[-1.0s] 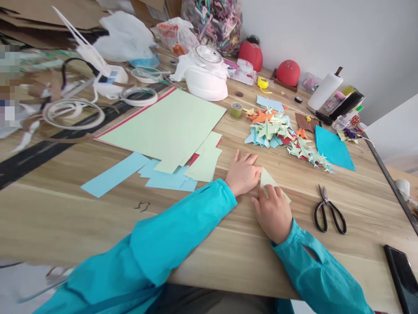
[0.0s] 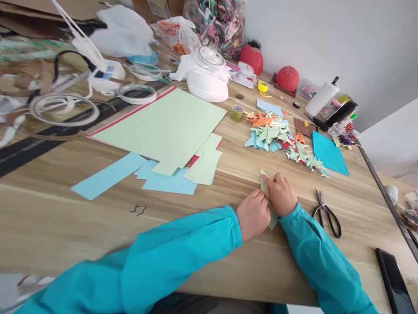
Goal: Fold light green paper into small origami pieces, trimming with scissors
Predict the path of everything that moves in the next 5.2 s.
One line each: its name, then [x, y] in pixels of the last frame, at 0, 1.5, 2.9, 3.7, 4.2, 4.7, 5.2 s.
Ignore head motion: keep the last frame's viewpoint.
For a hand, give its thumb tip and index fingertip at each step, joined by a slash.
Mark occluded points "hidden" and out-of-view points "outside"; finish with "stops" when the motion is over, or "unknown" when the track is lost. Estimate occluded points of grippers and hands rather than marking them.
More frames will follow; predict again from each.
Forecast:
folded light green paper: [269, 199] [270, 201] [272, 184] [274, 182] [274, 182] [276, 176] [276, 179]
left hand: [270, 210]/[267, 210] [272, 187]/[269, 188] [267, 183]/[265, 174] [262, 180]/[266, 179] [264, 189]/[270, 184] [269, 185]/[267, 187] [269, 183]/[259, 172]
right hand: [270, 186]/[263, 175] [276, 187]/[282, 183] [285, 183]/[290, 176] [283, 184]/[282, 179] [282, 185]/[281, 181] [276, 190]/[278, 183] [277, 188]/[290, 175]

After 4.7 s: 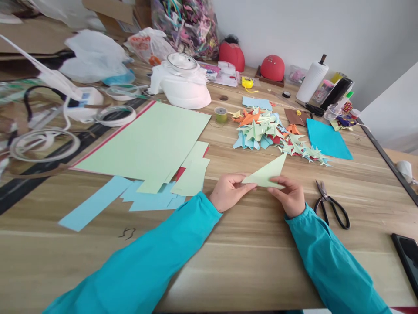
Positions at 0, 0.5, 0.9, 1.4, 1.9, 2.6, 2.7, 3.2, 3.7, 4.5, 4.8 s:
folded light green paper: [266, 174] [268, 178] [268, 185] [269, 182] [270, 182] [269, 185] [270, 186] [270, 189] [268, 183] stops
left hand: [260, 185]/[258, 188] [260, 184]/[249, 173] [262, 182]/[259, 186] [263, 187]/[258, 193] [263, 185]/[258, 193] [263, 185]/[262, 191] [264, 186]/[262, 192] [263, 186]/[262, 192] [262, 182]/[261, 186] [264, 187]/[261, 188] [255, 170]/[259, 186]
right hand: [268, 190]/[271, 181] [269, 188]/[283, 170] [268, 188]/[267, 185] [271, 183]/[270, 183] [271, 183]/[270, 182] [268, 186]/[267, 183] [270, 185]/[268, 182] [273, 182]/[270, 180] [268, 188]/[266, 183] [269, 185]/[268, 184] [271, 184]/[269, 181]

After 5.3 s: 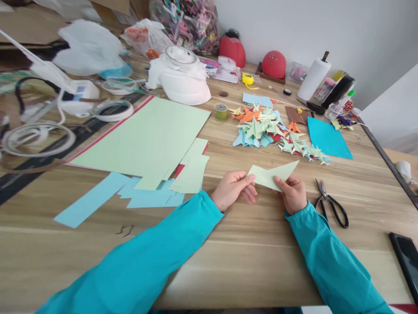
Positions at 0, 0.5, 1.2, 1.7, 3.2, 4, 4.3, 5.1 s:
folded light green paper: [272, 175] [267, 183] [267, 183] [267, 181] [262, 174] [265, 179] stops
left hand: [259, 176]/[254, 185] [265, 194]/[261, 191] [263, 195]/[261, 192] [262, 192]/[259, 191] [263, 187]/[257, 183] [262, 194]/[262, 188] stops
right hand: [275, 178]/[274, 177] [266, 187]/[266, 184] [266, 187]/[265, 184] [259, 197]/[260, 183] [266, 188]/[270, 184] [262, 195]/[262, 179] [265, 194]/[266, 178] [261, 196]/[261, 180]

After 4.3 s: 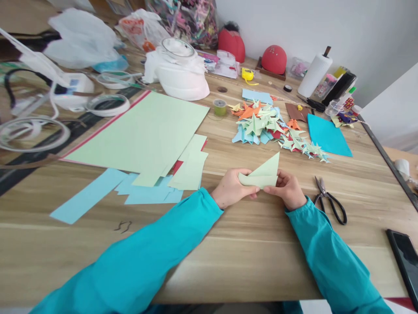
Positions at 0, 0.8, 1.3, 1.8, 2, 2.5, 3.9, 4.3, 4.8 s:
folded light green paper: [264, 174] [265, 176] [267, 176] [270, 175] [272, 173] [274, 171] [271, 172] [272, 171] [284, 165]
left hand: [262, 190]/[260, 183] [261, 193]/[262, 184] [262, 191]/[263, 176] [261, 187]/[260, 173] [259, 184]/[258, 171] [257, 175]/[254, 167] [264, 187]/[261, 174] [264, 188]/[262, 174] [259, 183]/[259, 172]
right hand: [264, 191]/[266, 175] [261, 193]/[260, 178] [263, 192]/[264, 176] [268, 190]/[268, 175] [271, 186]/[272, 178] [275, 183]/[276, 176] [261, 188]/[262, 188] [264, 186]/[265, 187] [277, 176]/[279, 179]

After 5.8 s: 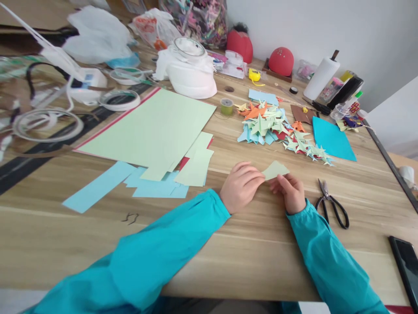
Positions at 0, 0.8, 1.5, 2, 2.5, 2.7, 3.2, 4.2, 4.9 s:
folded light green paper: [274, 171] [270, 172] [265, 172] [268, 170] [271, 171] [270, 173] [275, 171] [261, 192] [257, 204]
left hand: [259, 181]/[267, 184] [261, 184]/[266, 187] [255, 176]/[260, 181] [259, 181]/[263, 183] [262, 181]/[263, 180] [256, 175]/[261, 174] [245, 163]/[251, 159] [260, 171]/[263, 169] [262, 175]/[256, 187]
right hand: [277, 176]/[272, 180] [269, 187]/[263, 188] [279, 180]/[275, 181] [268, 184]/[263, 182] [272, 183]/[265, 183] [274, 181]/[270, 183] [278, 179]/[274, 181] [267, 181]/[264, 182] [262, 183]/[261, 189]

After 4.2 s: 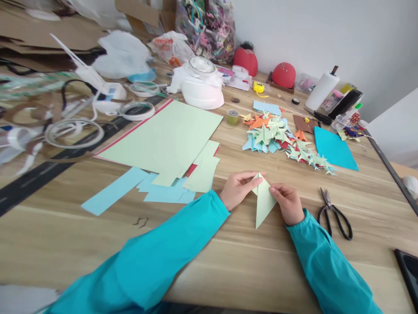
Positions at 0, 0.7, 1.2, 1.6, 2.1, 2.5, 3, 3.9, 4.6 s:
folded light green paper: [264, 200] [261, 211] [260, 214] [261, 216] [264, 216] [274, 200] [266, 188] [272, 199] [270, 201]
left hand: [264, 180]/[266, 177] [266, 183]/[260, 195] [267, 186]/[257, 195] [268, 187]/[261, 192] [267, 185]/[262, 192] [264, 186]/[265, 185] [263, 192]/[267, 194] [263, 183]/[265, 181] [259, 175]/[260, 185]
right hand: [270, 189]/[267, 190] [265, 191]/[264, 197] [261, 194]/[262, 197] [262, 193]/[262, 198] [263, 195]/[262, 199] [276, 189]/[272, 188] [273, 197]/[265, 194] [277, 189]/[274, 193] [275, 190]/[271, 194]

